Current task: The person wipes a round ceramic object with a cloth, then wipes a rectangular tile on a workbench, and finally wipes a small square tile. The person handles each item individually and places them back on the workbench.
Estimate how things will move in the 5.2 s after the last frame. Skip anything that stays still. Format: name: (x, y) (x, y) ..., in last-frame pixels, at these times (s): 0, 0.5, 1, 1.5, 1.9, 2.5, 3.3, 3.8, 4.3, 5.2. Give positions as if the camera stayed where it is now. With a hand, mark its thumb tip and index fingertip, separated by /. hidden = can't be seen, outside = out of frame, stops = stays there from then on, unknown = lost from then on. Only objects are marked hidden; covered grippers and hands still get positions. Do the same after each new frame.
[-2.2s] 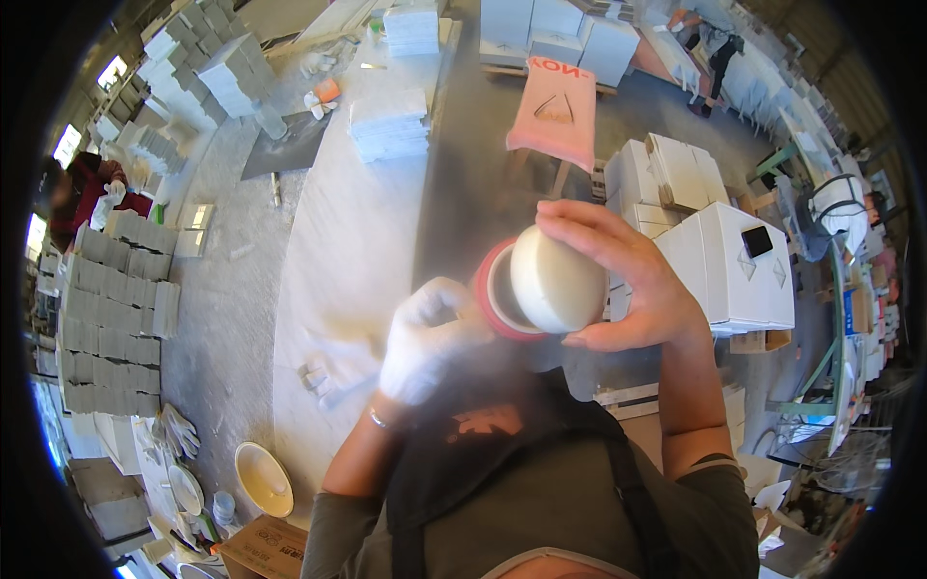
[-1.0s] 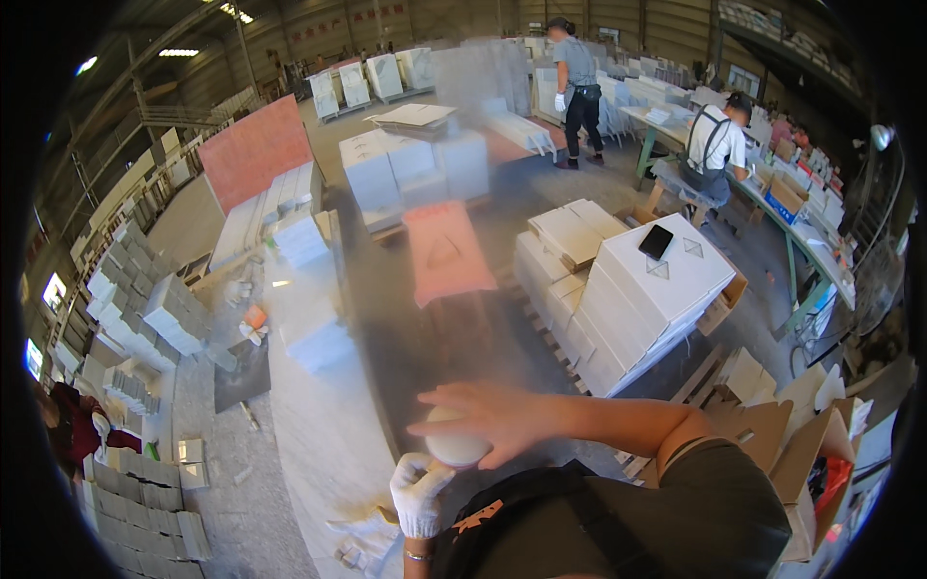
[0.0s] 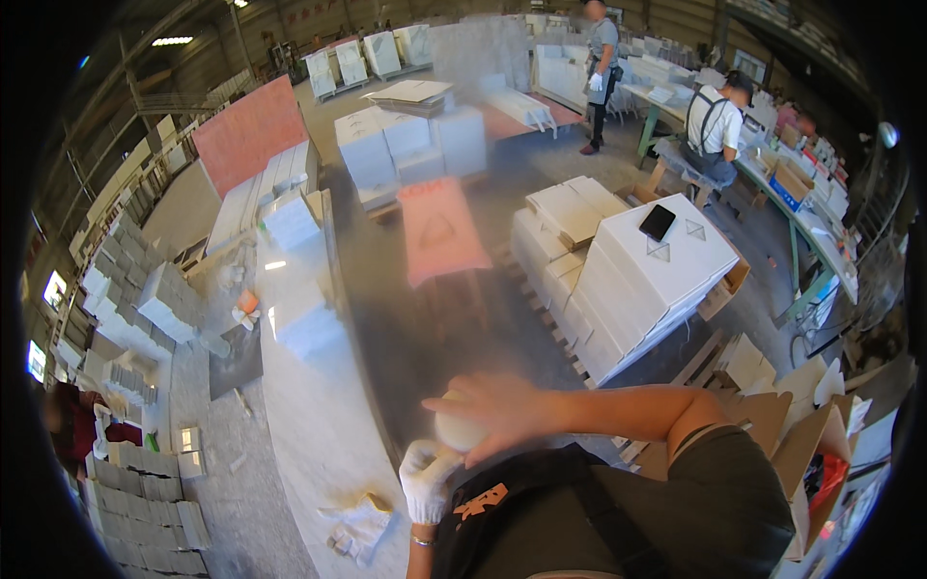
white domed mug lid: (465, 420) (455, 424) (467, 408) (542, 358) (559, 345) (566, 333) (557, 342) (565, 342) (568, 348) (559, 352)
left hand: (456, 454)/(443, 453) (447, 462)/(433, 461) (464, 444)/(450, 447) (528, 404)/(515, 403) (543, 386)/(532, 388) (544, 367)/(535, 370) (535, 380)/(527, 386) (544, 384)/(536, 385) (550, 387)/(541, 388) (541, 391)/(531, 394)
right hand: (472, 457)/(426, 405) (545, 191)/(556, 172) (535, 223)/(525, 195) (571, 384)/(517, 354) (568, 380)/(541, 327) (568, 368)/(548, 306) (553, 377)/(540, 317) (558, 379)/(556, 311) (563, 383)/(558, 313) (558, 391)/(545, 324)

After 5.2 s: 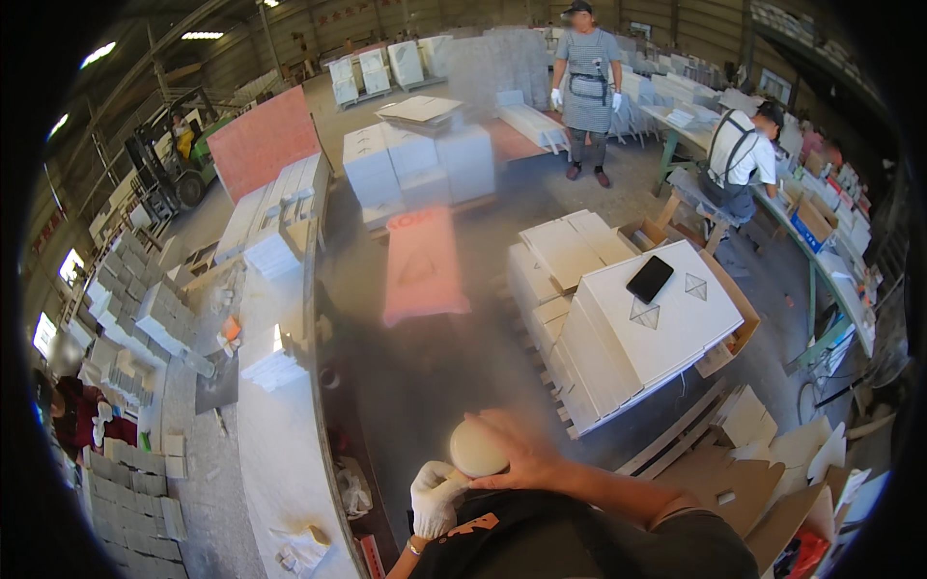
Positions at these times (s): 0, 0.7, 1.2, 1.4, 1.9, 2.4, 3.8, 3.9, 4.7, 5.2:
white domed mug lid: (479, 446) (467, 445) (479, 452) (477, 451) (481, 452) (477, 449) (428, 441) (429, 442) (461, 435) (470, 434)
left hand: (465, 474)/(457, 474) (454, 478)/(442, 474) (460, 479)/(448, 477) (459, 479)/(450, 480) (465, 484)/(457, 483) (462, 480)/(450, 481) (417, 472)/(406, 471) (418, 472)/(407, 470) (445, 466)/(434, 466) (453, 468)/(442, 470)
right hand: (473, 484)/(468, 415) (479, 407)/(472, 333) (461, 479)/(447, 440) (459, 477)/(450, 436) (491, 490)/(455, 432) (598, 210)/(624, 170) (602, 205)/(609, 184) (605, 208)/(612, 181) (473, 474)/(425, 408) (466, 477)/(450, 407)

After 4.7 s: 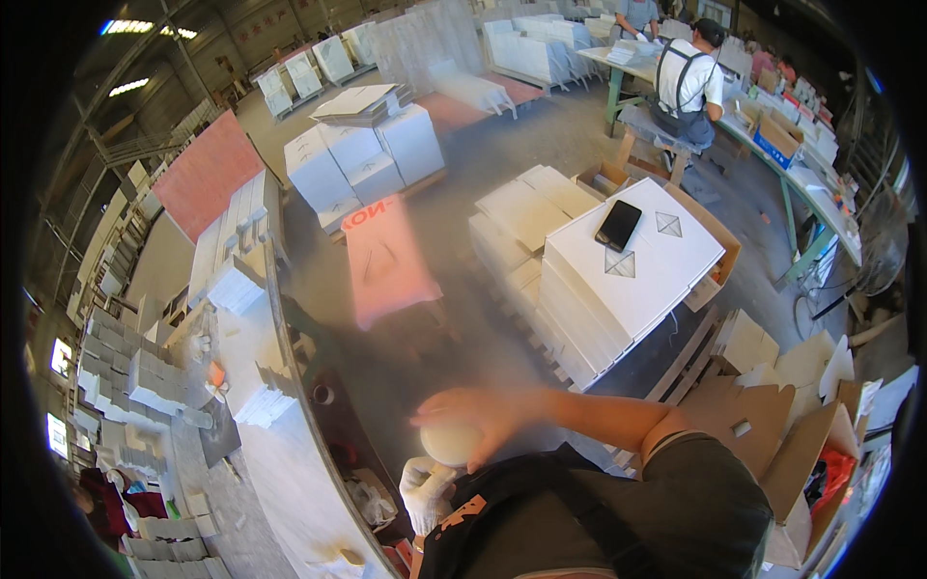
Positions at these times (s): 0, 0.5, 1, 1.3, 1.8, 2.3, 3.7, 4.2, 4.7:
white domed mug lid: (452, 436) (461, 433) (477, 429) (480, 430) (477, 429) (475, 430) (470, 418) (461, 432) (459, 431)
left hand: (446, 467)/(436, 469) (454, 468)/(445, 471) (468, 461)/(457, 466) (472, 460)/(460, 464) (469, 459)/(459, 465) (478, 463)/(468, 453) (468, 451)/(460, 449) (466, 463)/(456, 461) (458, 463)/(449, 465)
right hand: (474, 472)/(409, 417) (468, 475)/(433, 410) (490, 464)/(461, 401) (500, 464)/(448, 417) (496, 457)/(450, 411) (497, 454)/(455, 409) (478, 446)/(456, 399) (470, 457)/(448, 417) (470, 465)/(435, 421)

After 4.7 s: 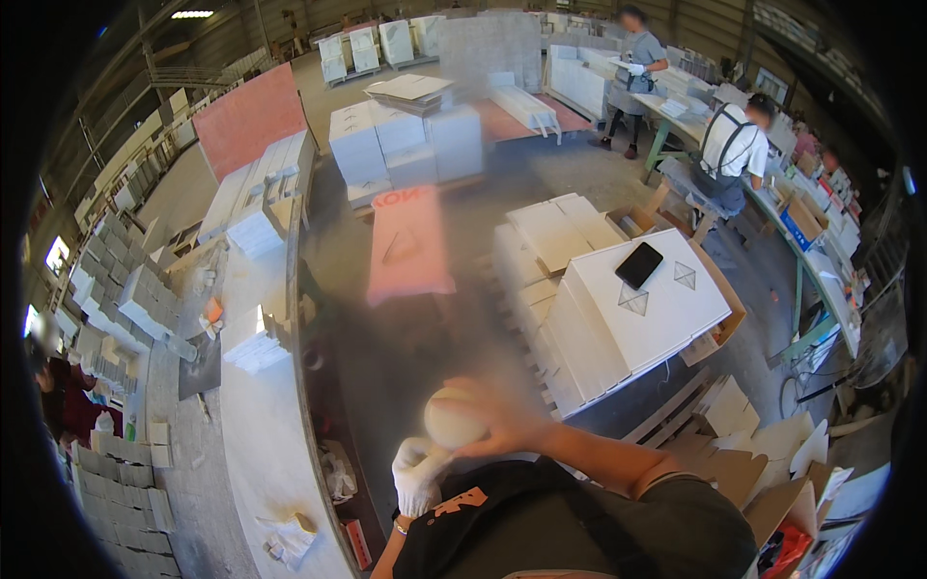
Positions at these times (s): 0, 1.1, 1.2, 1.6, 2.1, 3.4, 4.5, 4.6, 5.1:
white domed mug lid: (456, 417) (458, 419) (455, 418) (450, 418) (447, 436) (309, 560) (328, 564) (335, 569) (355, 576)
left hand: (445, 450)/(435, 450) (440, 456)/(429, 452) (437, 455)/(425, 453) (432, 453)/(419, 453) (431, 469)/(421, 471) (325, 578)/outside (340, 576)/outside outside outside
right hand: (458, 453)/(436, 402) (454, 453)/(440, 402) (449, 452)/(436, 401) (443, 451)/(429, 400) (440, 468)/(426, 422) outside/(280, 554) (374, 552)/(326, 505) (381, 550)/(332, 507) (403, 513)/(363, 480)

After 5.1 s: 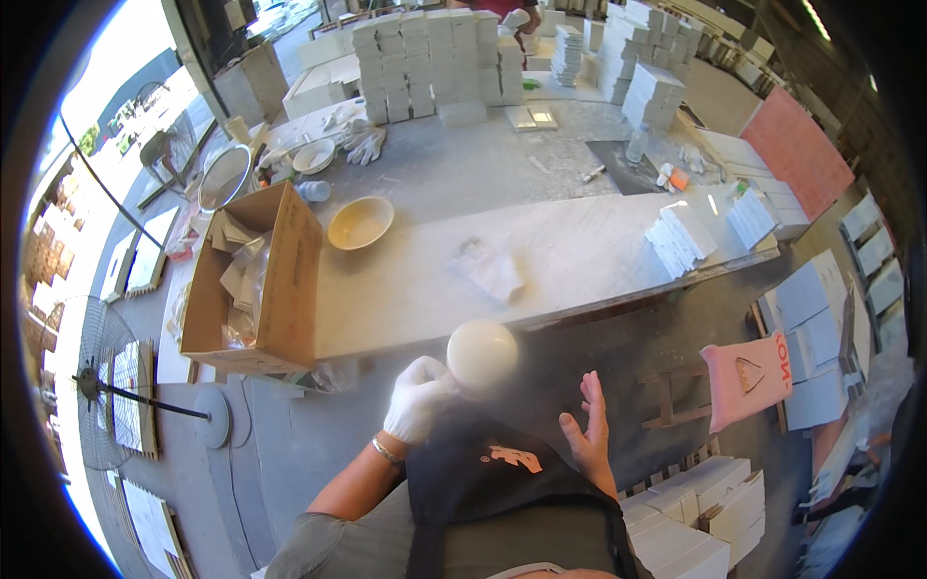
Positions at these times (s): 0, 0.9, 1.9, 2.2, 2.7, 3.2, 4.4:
white mug with a red rim band: hidden hidden (334, 311) (300, 342) (254, 387) (246, 409) (226, 380)
white domed mug lid: (482, 356) (418, 364) (352, 294) (297, 276) (201, 406) (198, 426) (181, 383)
dirty work glove with a yellow cuff: (366, 145) (366, 145) (366, 145) (366, 145) (365, 144) (380, 140) (347, 285)
left hand: (454, 380)/(446, 381) (399, 386)/(392, 385) (334, 331)/(330, 327) (276, 306)/(272, 293) (204, 410)/(208, 407) (218, 427)/(216, 440) (184, 405)/(193, 398)
right hand: (561, 417)/(592, 375) (416, 404)/(431, 333) (353, 292)/(367, 237) (398, 190)/(401, 186) (365, 166)/(363, 154) (385, 137)/(388, 136) (342, 302)/(349, 277)

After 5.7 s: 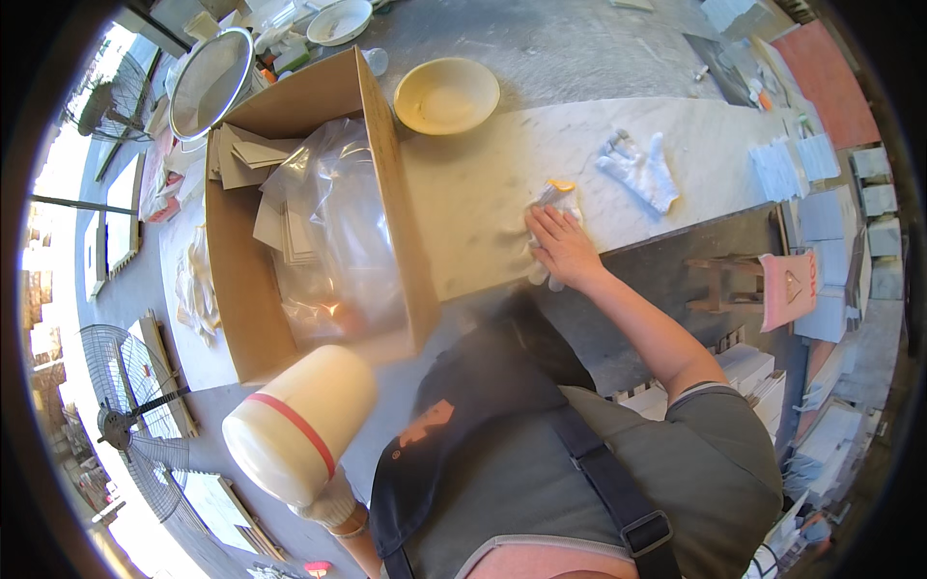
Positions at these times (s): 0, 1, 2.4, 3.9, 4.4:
white mug with a red rim band: (322, 402) (328, 413) (330, 420) (544, 303) (458, 199)
white domed mug lid: (269, 453) (282, 460) (281, 468) (491, 317) (448, 178)
dirty work glove with a yellow cuff: (552, 224) (524, 166) (466, 218) (525, 210) (525, 210)
left hand: (289, 482)/(276, 441) (320, 469)/(285, 456) (320, 477)/(287, 460) (503, 378)/(467, 345) (458, 223)/(445, 227)
right hand: (534, 249)/(528, 214) (509, 191)/(501, 165) (465, 256)/(444, 239) (520, 186)/(507, 175) (648, 294)/(641, 284)

